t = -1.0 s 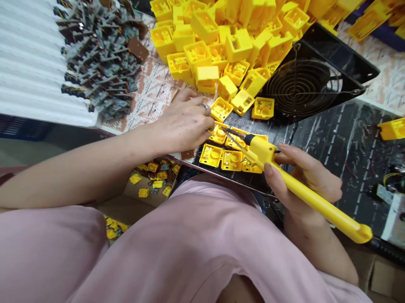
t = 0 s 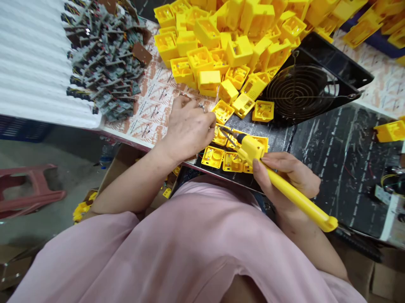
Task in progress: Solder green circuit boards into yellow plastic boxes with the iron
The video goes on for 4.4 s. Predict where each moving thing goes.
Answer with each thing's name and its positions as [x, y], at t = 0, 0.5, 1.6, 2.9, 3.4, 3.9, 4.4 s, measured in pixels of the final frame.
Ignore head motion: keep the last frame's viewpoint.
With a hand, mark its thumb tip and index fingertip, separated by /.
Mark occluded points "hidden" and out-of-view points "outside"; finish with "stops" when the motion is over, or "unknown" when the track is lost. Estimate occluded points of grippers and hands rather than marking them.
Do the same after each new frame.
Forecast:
yellow soldering iron: [273, 177] [284, 181] hidden [330, 192] [323, 191] [333, 195] [342, 200]
green circuit board with wires: hidden hidden [193, 132] [193, 132] [193, 132] [204, 140] [213, 146]
left hand: [212, 124]/[212, 127] [216, 125]/[212, 130] [175, 108]/[172, 108] unknown
right hand: [250, 162]/[260, 168] [258, 161]/[269, 169] unknown

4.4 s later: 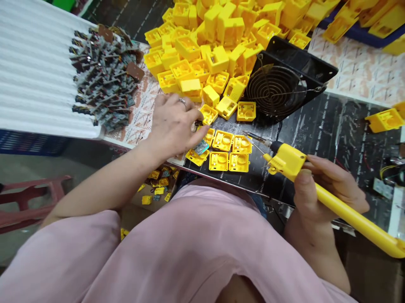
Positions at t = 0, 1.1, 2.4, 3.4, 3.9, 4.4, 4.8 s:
yellow soldering iron: [318, 192] [322, 192] [288, 182] [295, 190] [292, 187] [274, 185] [281, 186]
left hand: [208, 127]/[200, 125] [202, 127]/[201, 129] [211, 136]/[209, 140] [214, 138]/[210, 143] [215, 137]/[209, 143] [220, 134]/[214, 138] [220, 133]/[214, 139]
right hand: [291, 170]/[316, 156] [295, 172]/[318, 160] [265, 174]/[278, 157] [264, 179]/[268, 180] [265, 175]/[273, 171] [246, 171]/[258, 174] [260, 170]/[268, 173]

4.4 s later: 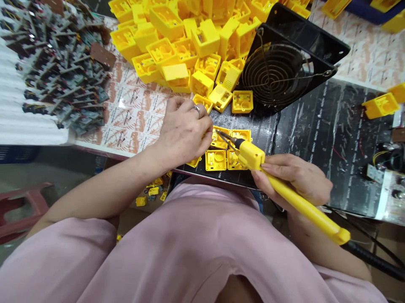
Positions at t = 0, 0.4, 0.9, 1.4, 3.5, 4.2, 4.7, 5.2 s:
yellow soldering iron: [278, 185] [287, 187] [293, 188] [299, 190] [295, 218] [314, 224] [291, 194] [248, 154]
left hand: [214, 130]/[208, 134] [215, 129]/[208, 135] [174, 94]/[171, 100] [176, 106]/[175, 103] [211, 157]/[201, 164] [212, 158]/[200, 165] [212, 158]/[202, 165] [172, 122]/[169, 123]
right hand: [247, 170]/[261, 174] [262, 168]/[272, 173] unknown

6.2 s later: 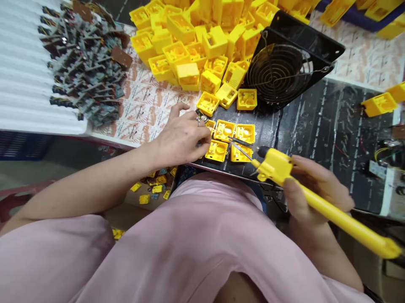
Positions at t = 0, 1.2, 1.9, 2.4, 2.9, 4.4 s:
yellow soldering iron: [304, 194] [289, 165] [274, 135] [271, 138] hidden [301, 161]
bunch of circuit boards: hidden [83, 99] [67, 92] [47, 62] outside hidden
left hand: [206, 139]/[201, 145] [213, 142]/[212, 139] [113, 124]/[123, 107] [41, 58]/[28, 41] [47, 19]/outside [199, 115]/[206, 110]
right hand: [278, 175]/[291, 156] [262, 168]/[260, 153] [238, 164]/[251, 144] [243, 154]/[251, 135] unknown

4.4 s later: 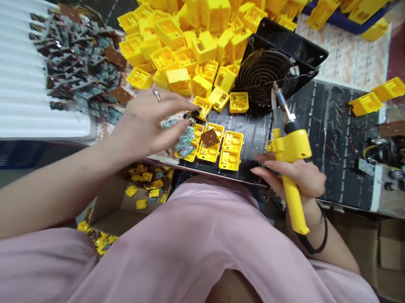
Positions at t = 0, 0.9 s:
yellow soldering iron: [290, 164] [259, 162]
left hand: [189, 122]/[197, 116] [202, 121]/[203, 120]
right hand: [251, 167]/[260, 164] [239, 167]/[234, 156]

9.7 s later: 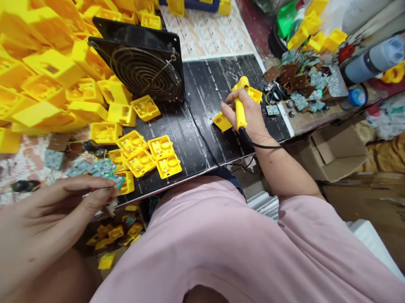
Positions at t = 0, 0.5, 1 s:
yellow soldering iron: [240, 103] [238, 102] [235, 113]
right hand: [216, 102]/[225, 103] [215, 105]/[223, 104] [209, 125]/[222, 111]

